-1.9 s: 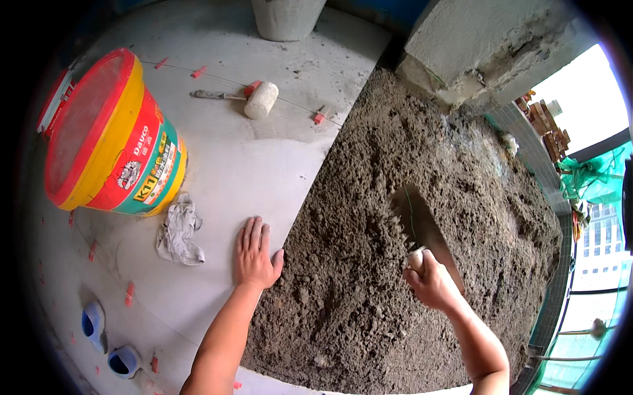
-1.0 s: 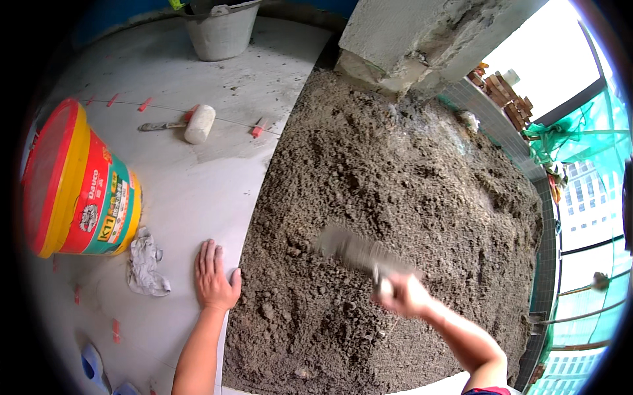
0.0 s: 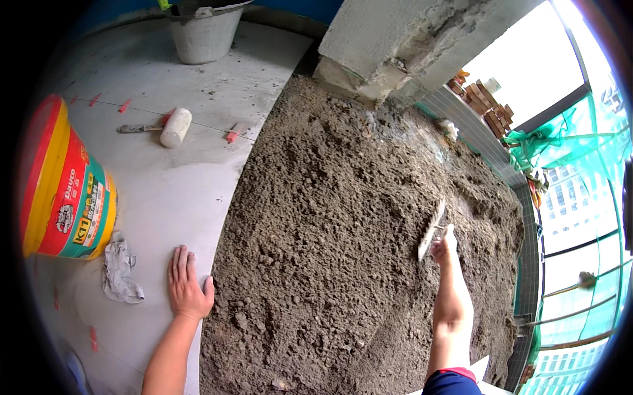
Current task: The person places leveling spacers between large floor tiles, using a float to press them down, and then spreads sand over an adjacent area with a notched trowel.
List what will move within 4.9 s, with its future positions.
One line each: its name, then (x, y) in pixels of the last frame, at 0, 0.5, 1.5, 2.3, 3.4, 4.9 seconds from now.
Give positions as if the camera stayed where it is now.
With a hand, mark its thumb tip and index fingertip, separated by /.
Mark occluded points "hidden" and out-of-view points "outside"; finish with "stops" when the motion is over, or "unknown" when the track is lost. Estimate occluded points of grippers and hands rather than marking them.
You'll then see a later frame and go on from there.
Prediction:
notched steel trowel with white handle: (433, 229) (339, 179) (299, 163) (261, 224) (285, 210) (369, 171)
left hand: (206, 280)/(190, 255) (210, 279)/(192, 255) (215, 278)/(197, 254) (212, 280)/(193, 256) (206, 271)/(194, 251) (193, 259)/(183, 236)
right hand: (457, 221)/(444, 232) (356, 167)/(350, 193) (306, 163)/(314, 171) (276, 245)/(292, 242) (309, 210)/(314, 207) (365, 189)/(370, 188)

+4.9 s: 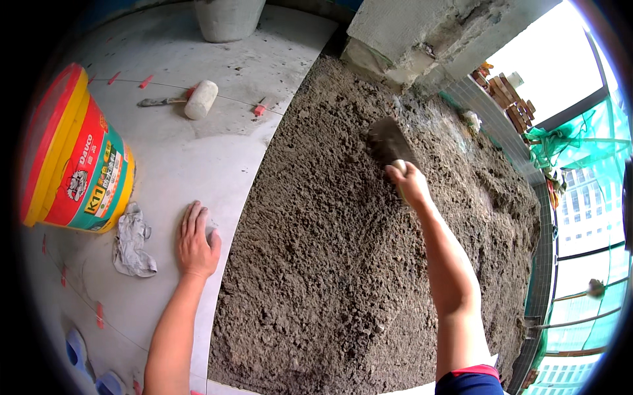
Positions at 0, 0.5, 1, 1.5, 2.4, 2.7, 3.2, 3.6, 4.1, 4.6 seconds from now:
notched steel trowel with white handle: (395, 153) (363, 164) (280, 266) (261, 356) (368, 322) (459, 326) (304, 355) (254, 390) (386, 341) (260, 367)
left hand: (210, 233)/(201, 209) (214, 232)/(205, 209) (208, 221)/(203, 204) (215, 238)/(210, 217) (202, 303)/(195, 281) (204, 304)/(195, 281) (208, 304)/(195, 280) stops
right hand: (391, 170)/(395, 171) (384, 148)/(378, 174) (301, 265)/(324, 272) (274, 369)/(296, 361) (357, 351)/(362, 346) (457, 329)/(448, 336) (321, 367)/(318, 382) outside (396, 351)/(392, 364) (271, 384)/outside

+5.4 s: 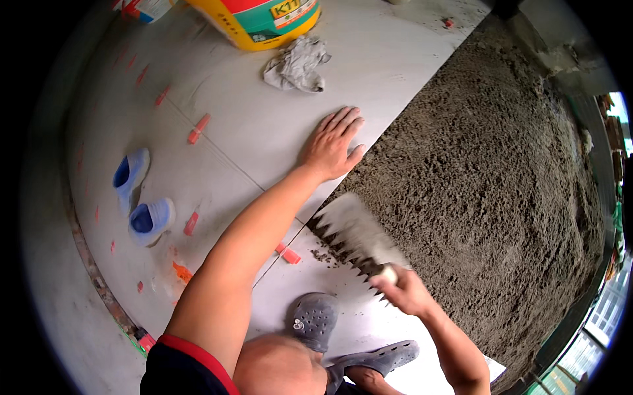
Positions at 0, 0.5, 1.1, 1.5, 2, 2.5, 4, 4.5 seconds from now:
notched steel trowel with white handle: (362, 242) (342, 282) (388, 221) (519, 203) (499, 159) (542, 269) (523, 233) (393, 200)
right hand: (371, 283)/(380, 287) (365, 295)/(375, 305) (390, 256)/(405, 255) (520, 204)/(512, 216) (494, 176)/(489, 183) (547, 272)/(535, 278) (539, 239)/(524, 241) (417, 219)/(401, 239)

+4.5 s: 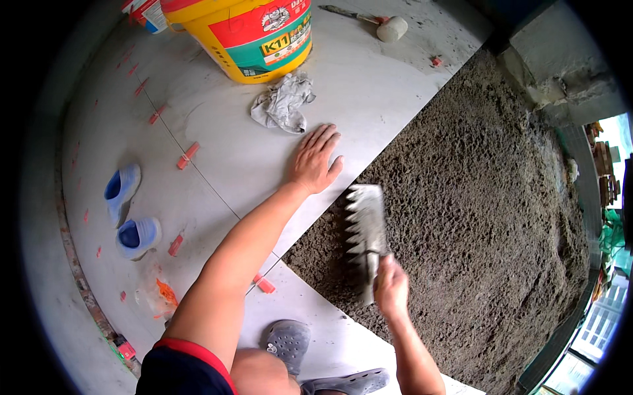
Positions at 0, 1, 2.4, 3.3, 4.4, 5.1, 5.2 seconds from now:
notched steel trowel with white handle: (368, 239) (466, 151) (336, 286) (465, 316) (463, 360) (470, 386) (463, 391)
left hand: (340, 156)/(337, 133) (335, 159)/(336, 136) (338, 152)/(339, 129) (355, 270)/(373, 235) (340, 324)/(338, 320) (395, 386)/(391, 384) (385, 394)/(381, 393)
right hand: (389, 258)/(374, 275) (477, 165)/(472, 174) (341, 301)/(357, 302) (441, 331)/(439, 333) (471, 366)/(475, 360) (477, 390)/(475, 390) outside

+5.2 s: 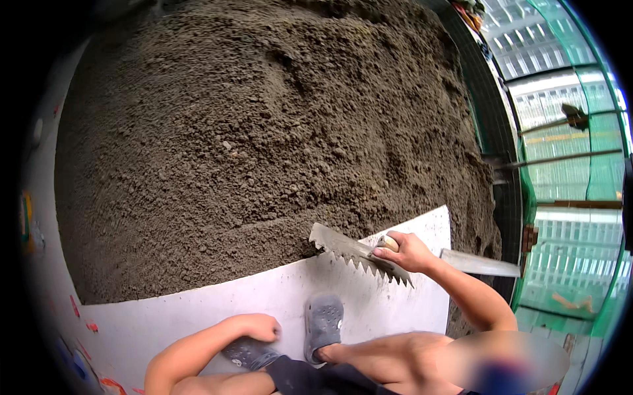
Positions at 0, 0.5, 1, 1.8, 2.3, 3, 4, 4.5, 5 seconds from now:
notched steel trowel with white handle: (362, 255) (434, 291) (432, 312) (433, 226) (391, 181) (407, 173) (450, 214) (456, 186) (430, 230)
left hand: (272, 339)/(273, 339) (335, 300)/(353, 287) (380, 260)/(393, 233) (301, 242)/(300, 214) (192, 338)/(175, 335) (198, 329)/(175, 323) (186, 330)/(164, 323) (183, 332)/(159, 320) (180, 331)/(169, 334)
right hand: (378, 252)/(391, 248) (447, 297)/(451, 301) (446, 320)/(445, 327) (441, 219)/(444, 230) (393, 195)/(396, 190) (393, 187)/(396, 187) (433, 207)/(434, 210) (455, 205)/(459, 204) (442, 232)/(444, 229)

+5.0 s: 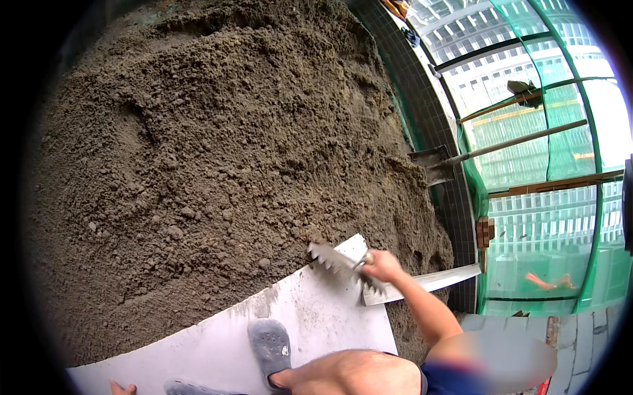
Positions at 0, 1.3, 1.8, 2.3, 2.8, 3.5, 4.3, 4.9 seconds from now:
notched steel trowel with white handle: (348, 267) (379, 230) (354, 249) (419, 213) (313, 254) (355, 199) (147, 304) (212, 79)
left hand: (130, 385)/(124, 388) (131, 393)/(111, 383) (130, 393)/(110, 383) (131, 394)/(111, 384) (133, 387)/(121, 384) (136, 390)/(115, 383) (144, 385)/(132, 388) (139, 377)/(124, 381)
right hand: (362, 268)/(367, 263) (393, 213)/(398, 209) (359, 237)/(366, 233) (428, 205)/(432, 200) (329, 285)/(328, 274) (365, 205)/(365, 217) (166, 326)/(168, 311) (192, 104)/(201, 107)

